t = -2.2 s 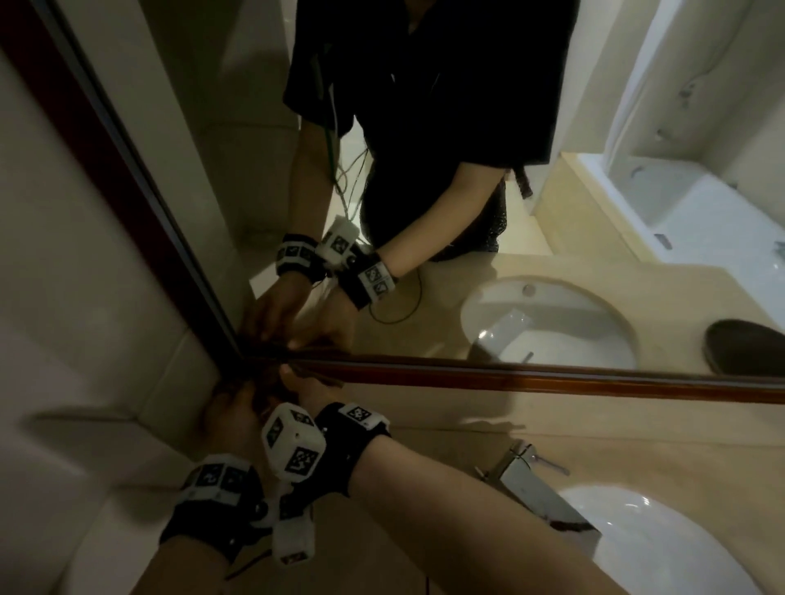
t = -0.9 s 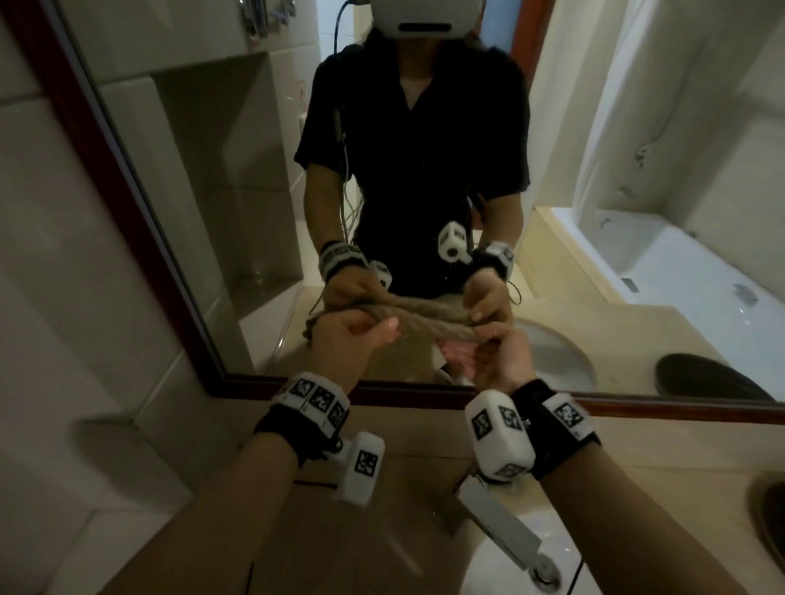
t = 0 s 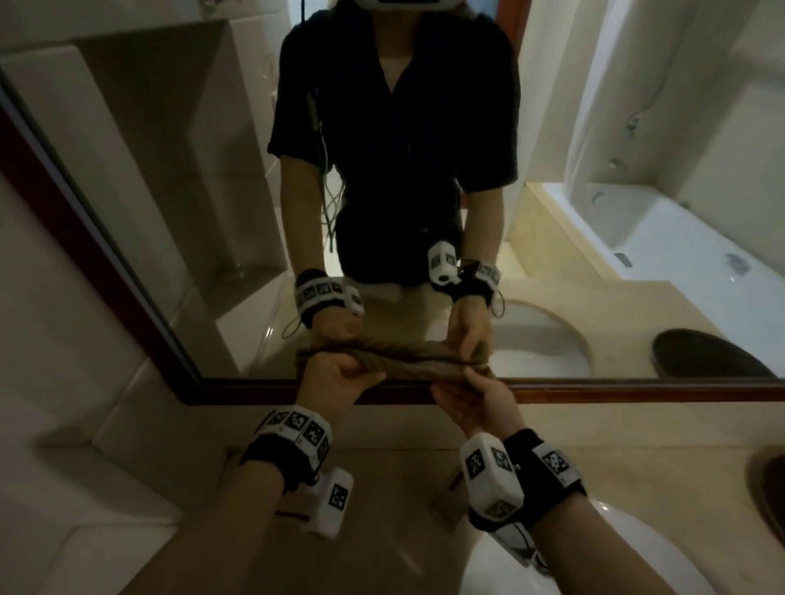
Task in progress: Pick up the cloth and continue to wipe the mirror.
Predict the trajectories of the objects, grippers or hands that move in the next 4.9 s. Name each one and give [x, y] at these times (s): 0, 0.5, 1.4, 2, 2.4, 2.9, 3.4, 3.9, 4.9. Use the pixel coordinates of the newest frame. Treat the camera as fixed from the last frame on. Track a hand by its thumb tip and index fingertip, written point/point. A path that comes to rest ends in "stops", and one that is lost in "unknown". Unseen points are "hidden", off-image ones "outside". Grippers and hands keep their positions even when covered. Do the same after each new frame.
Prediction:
brown ribbed cloth: [405, 367] [417, 335] [480, 365] [535, 318] [678, 126] [577, 338] [574, 370] [772, 102] [502, 381]
left hand: [383, 372]/[381, 375] [393, 340]/[387, 349] [463, 369]/[455, 385] [503, 318]/[507, 332] [635, 123]/[639, 125] [562, 344]/[556, 361] [558, 370]/[564, 380] [743, 104]/[746, 112] [498, 377]/[494, 389]
right hand: [461, 368]/[447, 368] [484, 330]/[464, 334] [537, 368]/[527, 370] [595, 317]/[581, 320] [763, 134]/[721, 162] [640, 343]/[624, 343] [625, 369]/[613, 368] outside [530, 391]/[532, 401]

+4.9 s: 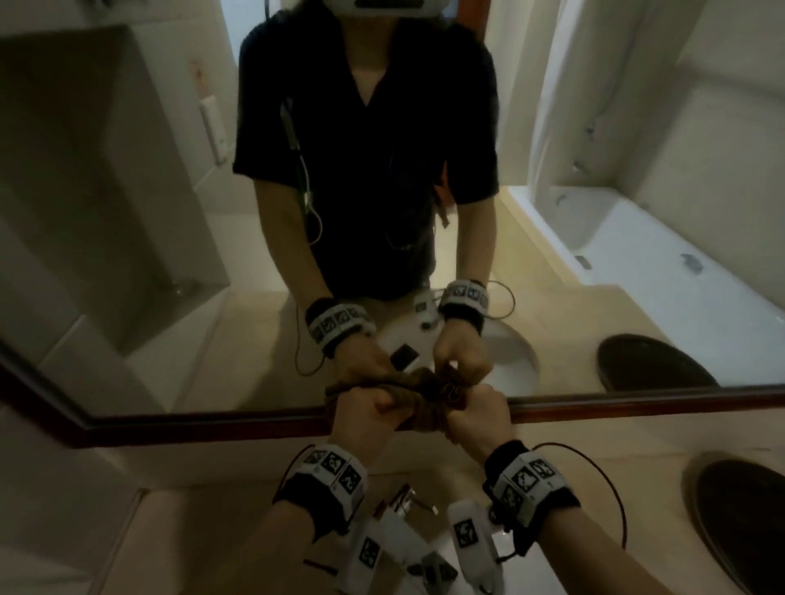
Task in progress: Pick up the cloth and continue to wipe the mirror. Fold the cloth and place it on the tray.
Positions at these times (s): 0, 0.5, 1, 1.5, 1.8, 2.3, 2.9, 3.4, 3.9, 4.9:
brown ribbed cloth: [415, 405] [284, 221] [222, 287] [230, 411] [208, 520] outside outside outside outside outside
left hand: [409, 402]/[406, 414] [220, 230]/[219, 234] [176, 307]/[177, 305] [199, 421]/[184, 427] [187, 519]/[201, 513] outside outside outside outside outside
right hand: [444, 414]/[446, 425] [368, 191]/[357, 226] [301, 262]/[292, 291] [288, 409]/[285, 418] [272, 533]/[266, 555] outside outside outside outside outside

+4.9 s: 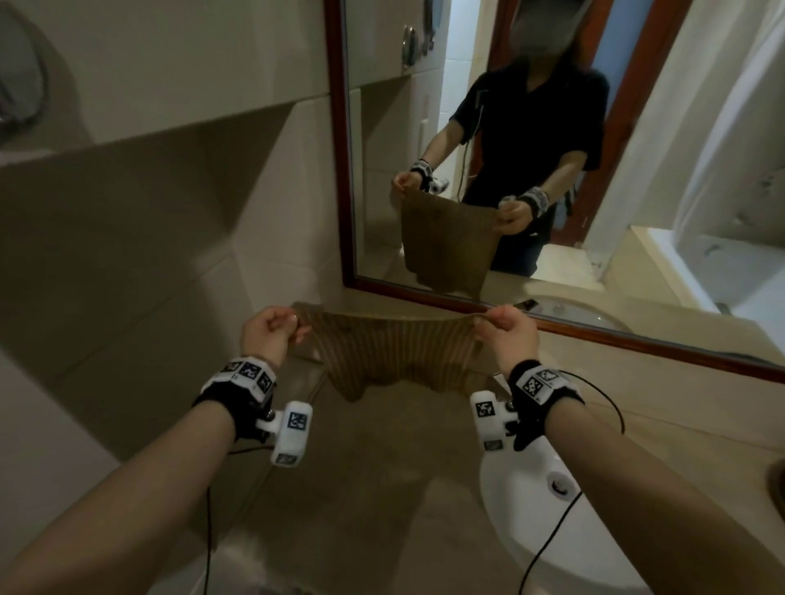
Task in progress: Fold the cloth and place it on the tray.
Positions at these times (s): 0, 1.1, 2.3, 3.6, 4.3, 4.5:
brown ribbed cloth: [392, 351] [388, 467] [393, 456] [402, 461] [374, 440] [361, 442]
left hand: [290, 321]/[295, 320] [307, 451]/[307, 446] [379, 467]/[357, 438] [452, 454]/[465, 449] [361, 411]/[374, 406] [334, 424]/[352, 417]
right hand: [475, 321]/[480, 322] [470, 462]/[473, 464] [430, 465]/[429, 438] [452, 478]/[452, 460] [367, 455]/[372, 453] [339, 464]/[345, 461]

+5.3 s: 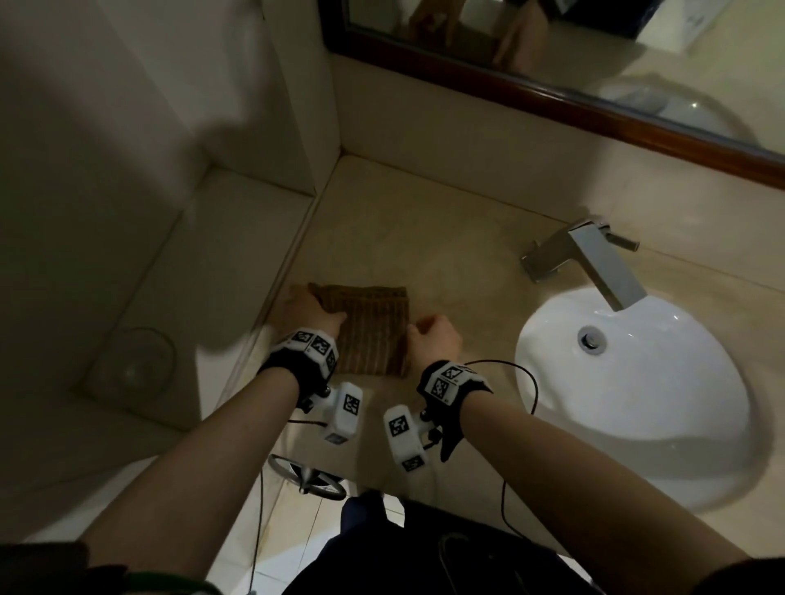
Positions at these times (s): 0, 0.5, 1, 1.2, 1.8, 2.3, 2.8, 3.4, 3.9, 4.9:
brown ribbed cloth: [364, 329] [371, 327] [393, 367] [418, 377] [496, 466] [647, 521] [754, 581] outside outside outside
left hand: [347, 311]/[315, 297] [358, 317]/[349, 306] [378, 351]/[364, 344] [404, 358]/[382, 339] [472, 441]/[452, 446] [627, 507]/[612, 480] [755, 562]/[716, 557] outside outside outside
right hand: [414, 322]/[421, 325] [402, 325]/[411, 326] [440, 369]/[427, 347] [468, 371]/[461, 358] [554, 466]/[543, 447] [716, 532]/[703, 508] outside outside outside outside

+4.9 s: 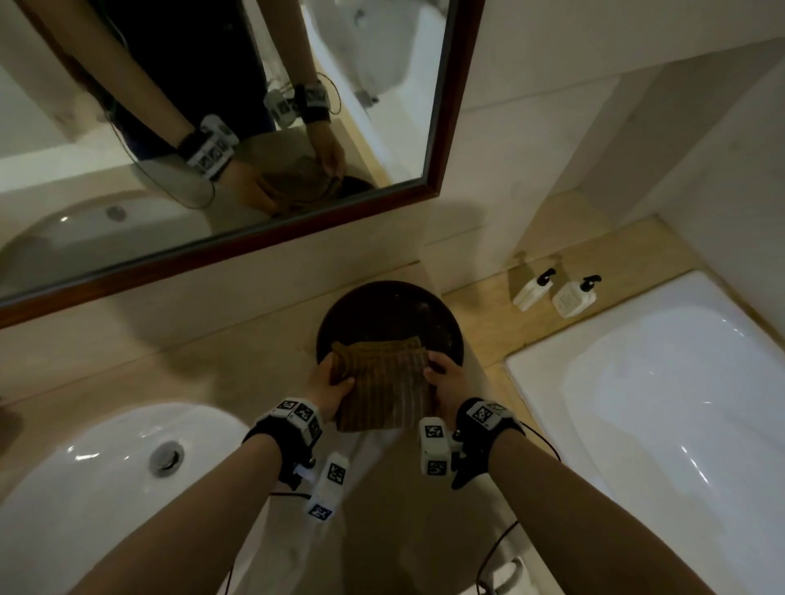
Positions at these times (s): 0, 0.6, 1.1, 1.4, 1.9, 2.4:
brown ribbed cloth: [381, 385] [378, 356] [387, 347] stops
left hand: [352, 378]/[342, 356] [353, 345]/[336, 325] [363, 336]/[352, 321] [361, 341]/[347, 336] [361, 344]/[341, 344] [351, 335]/[337, 353]
right hand: [422, 369]/[412, 358] [421, 342]/[414, 327] [426, 333]/[418, 320] [423, 331]/[419, 321] [422, 332]/[423, 329] [432, 332]/[430, 342]

